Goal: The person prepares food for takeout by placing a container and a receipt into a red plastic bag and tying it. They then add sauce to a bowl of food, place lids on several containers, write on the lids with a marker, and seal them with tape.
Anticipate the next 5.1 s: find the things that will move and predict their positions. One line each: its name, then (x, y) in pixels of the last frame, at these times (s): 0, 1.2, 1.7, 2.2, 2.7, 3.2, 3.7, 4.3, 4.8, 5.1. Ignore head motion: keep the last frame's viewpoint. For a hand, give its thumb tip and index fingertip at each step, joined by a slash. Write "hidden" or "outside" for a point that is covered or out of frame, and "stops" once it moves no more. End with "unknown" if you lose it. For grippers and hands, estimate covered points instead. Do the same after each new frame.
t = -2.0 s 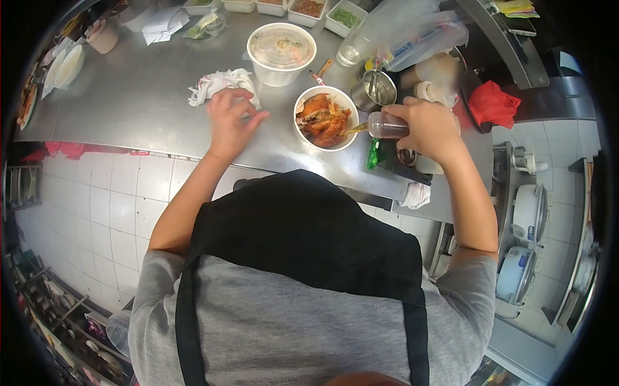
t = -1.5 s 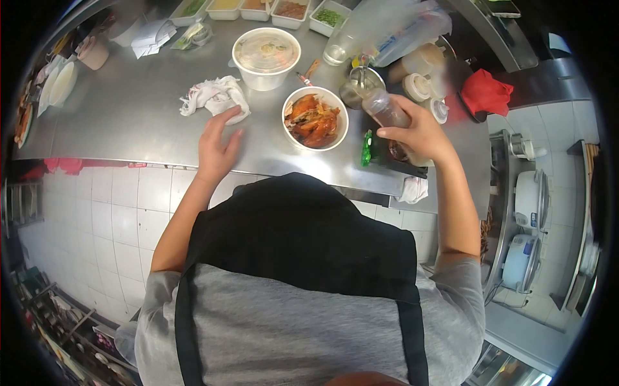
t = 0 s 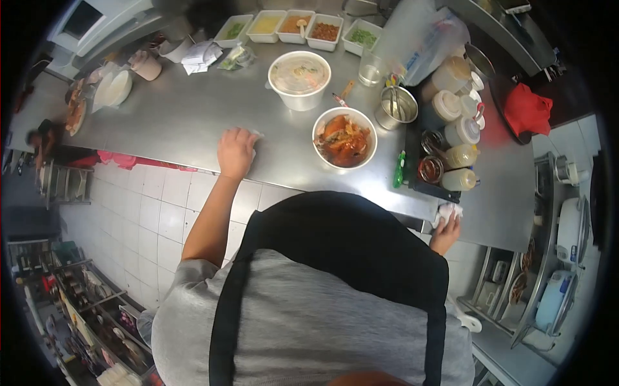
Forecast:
large crumpled white cloth: (244, 138) (192, 123) (207, 118) (207, 118) (207, 118) (207, 118) (207, 118) (218, 123) (225, 123) (225, 123)
large clear plastic lid: hidden hidden hidden hidden hidden hidden hidden hidden (203, 122) (207, 135)
large clear plastic lid: hidden hidden hidden hidden hidden hidden hidden hidden (203, 122) (207, 135)
left hand: (254, 140)/(248, 135) (208, 149)/(192, 123) (222, 153)/(210, 129) (222, 153)/(207, 128) (220, 153)/(205, 127) (221, 153)/(205, 127) (220, 153)/(201, 128) (205, 147)/(181, 128) (187, 114)/(199, 88) (208, 127)/(213, 101)

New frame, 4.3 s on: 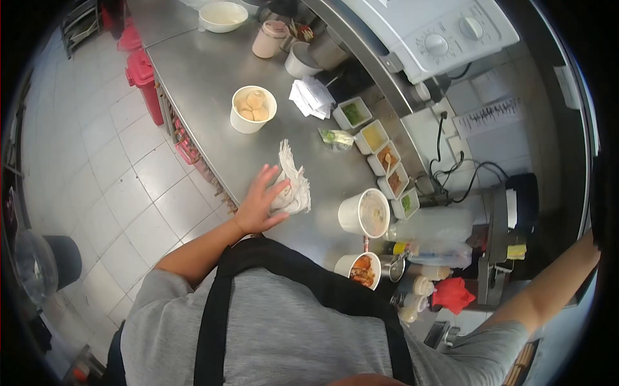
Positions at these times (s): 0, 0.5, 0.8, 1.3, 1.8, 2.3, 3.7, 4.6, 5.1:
large clear plastic lid: hidden (350, 234) (342, 243) (340, 253) (353, 270) (373, 291) (360, 285) (342, 286) (377, 268)
large clear plastic lid: hidden (357, 240) (351, 251) (350, 262) (365, 280) (387, 304) (373, 301) (357, 299) (396, 283)
left hand: (285, 212)/(288, 179) (359, 227)/(371, 207) (353, 244)/(367, 226) (355, 256)/(369, 238) (370, 276)/(383, 256) (387, 293)/(386, 290) (381, 302)/(385, 296) (361, 292)/(361, 291) (390, 270)/(393, 264)

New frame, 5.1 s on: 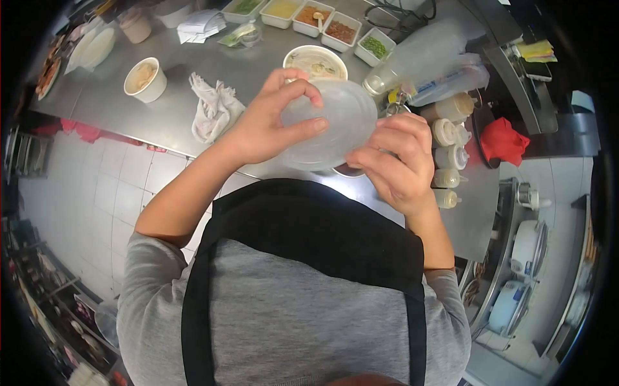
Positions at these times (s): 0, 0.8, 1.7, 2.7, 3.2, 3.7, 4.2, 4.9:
white paper bowl of chicken: (348, 166) (348, 166) (348, 166) (359, 148) (350, 150) (347, 146) (346, 152) (342, 154)
large clear plastic lid: (328, 124) (254, 72) (247, 86) stops
large clear plastic lid: (330, 126) (371, 164) (354, 145) (356, 147) (347, 149) (347, 146) (345, 152) (341, 154)
left hand: (315, 113)/(314, 103) (217, 51)/(221, 53) (357, 170)/(364, 122) (355, 182)/(358, 125) (351, 121)/(356, 121) (211, 88)/(200, 70) (343, 177)/(356, 121) (338, 124)/(347, 123)
right hand: (354, 163)/(357, 154) (423, 162)/(421, 164) (379, 132)/(379, 125) (381, 153)/(387, 140) (377, 150)/(378, 135) (338, 147)/(348, 116) (372, 145)/(363, 138) (314, 158)/(336, 123)

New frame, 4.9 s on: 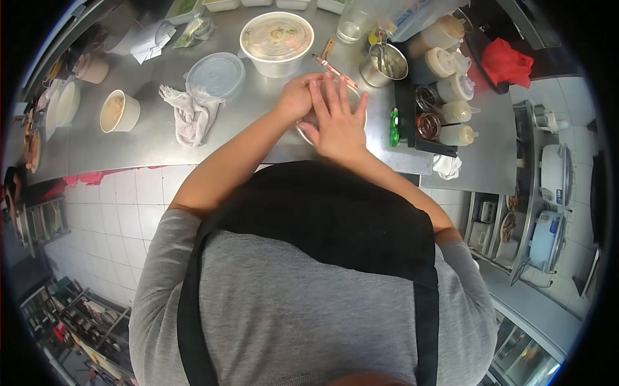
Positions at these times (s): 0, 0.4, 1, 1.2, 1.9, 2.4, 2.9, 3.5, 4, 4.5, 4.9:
sauce squeeze bottle with yellow nozzle: (457, 112) (457, 112) (457, 112) (457, 112) (457, 112) (506, 109) (323, 79) (348, 68) (496, 106) (464, 113) (458, 114)
white paper bowl of chicken: (332, 114) (344, 101) (336, 91) stops
large clear plastic lid: (332, 113) (344, 100) (336, 89) stops
small paper cup of round dumplings: (118, 112) (118, 112) (118, 112) (118, 112) (108, 127) (242, 113) (267, 106) (281, 109) (263, 114) (253, 119) (253, 119)
left hand: (319, 83)/(329, 79) (310, 116)/(328, 101) (302, 136)/(294, 89) (155, 113)/(127, 119) (95, 146)/(100, 143) (216, 124)/(221, 120) (240, 110)/(235, 122) (252, 109)/(246, 122) (237, 117)/(240, 118) (227, 128)/(188, 110) (86, 380)/(123, 320)
right hand: (302, 126)/(312, 83) (345, 137)/(339, 123) (336, 122)/(340, 86) (311, 110)/(314, 73) (473, 120)/(486, 105) (515, 104)/(532, 86) (334, 78)/(316, 62) (359, 94)/(343, 59) (499, 98)/(507, 87) (456, 117)/(468, 106) unknown

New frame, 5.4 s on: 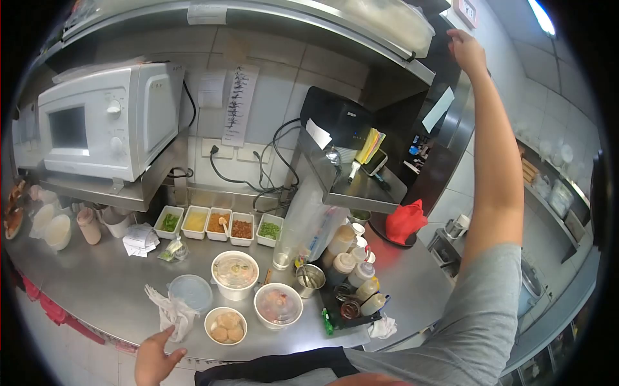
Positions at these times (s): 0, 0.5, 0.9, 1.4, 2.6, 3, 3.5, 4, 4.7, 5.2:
translucent plastic storage bin: (382, 23) (380, 19) (395, 17) (410, 29) (410, 33) (391, 21) (394, 25) (396, 28) (398, 32) (400, 25)
left hand: (184, 354)/(172, 329) (197, 366)/(180, 342) (169, 349)/(154, 321) outside (466, 21)/(473, 18) (439, 30)/(448, 17) (440, 38)/(450, 17) (444, 41)/(468, 25) (445, 42)/(457, 22) (429, 10)/outside
right hand: (449, 36)/(447, 34) (397, 4)/(410, 5) (433, 5)/(444, 13) (433, 40)/(461, 52) (442, 17)/(467, 33) (466, 36)/(471, 25) (458, 41)/(473, 35) (464, 34)/(469, 31) (464, 41)/(465, 38) (521, 52)/(518, 45)

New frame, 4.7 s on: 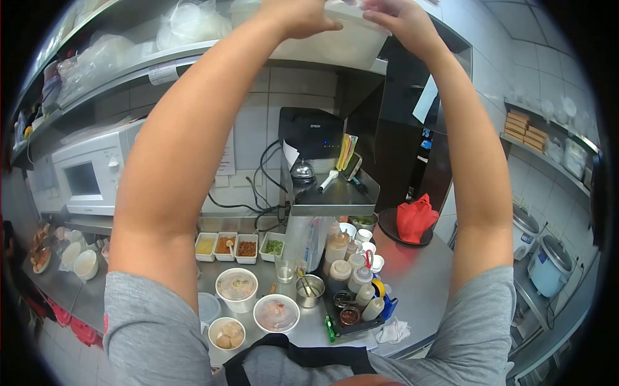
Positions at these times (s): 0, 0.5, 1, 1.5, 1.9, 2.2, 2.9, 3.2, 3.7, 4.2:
small paper cup of round dumplings: (226, 334) (226, 334) (226, 334) (226, 334) (226, 334) (224, 334) (225, 332) (228, 331) (237, 335) (260, 333)
translucent plastic storage bin: (314, 37) (321, 29) (330, 58) hidden hidden hidden hidden hidden hidden hidden
small clear plastic lid: hidden (433, 13) (410, 61) (312, 204) (215, 300) (212, 333) (225, 327) (233, 326) (240, 331) (269, 330)
left hand: (337, 29)/(346, 2) (322, 4)/outside (336, 33)/(326, 27) (288, 180)/(270, 148) (205, 277)/(205, 269) (211, 334)/(209, 332) (215, 339)/(211, 321) (217, 336)/(211, 321) (243, 351)/(235, 319) (243, 339)/(223, 313)
right hand: (367, 16)/(368, 12) outside (432, 54)/(433, 45) (301, 213)/(305, 184) (233, 311)/(226, 282) (229, 350)/(216, 324) (222, 334)/(218, 315) (224, 326)/(221, 310) (238, 326)/(236, 322) (260, 335)/(255, 324)

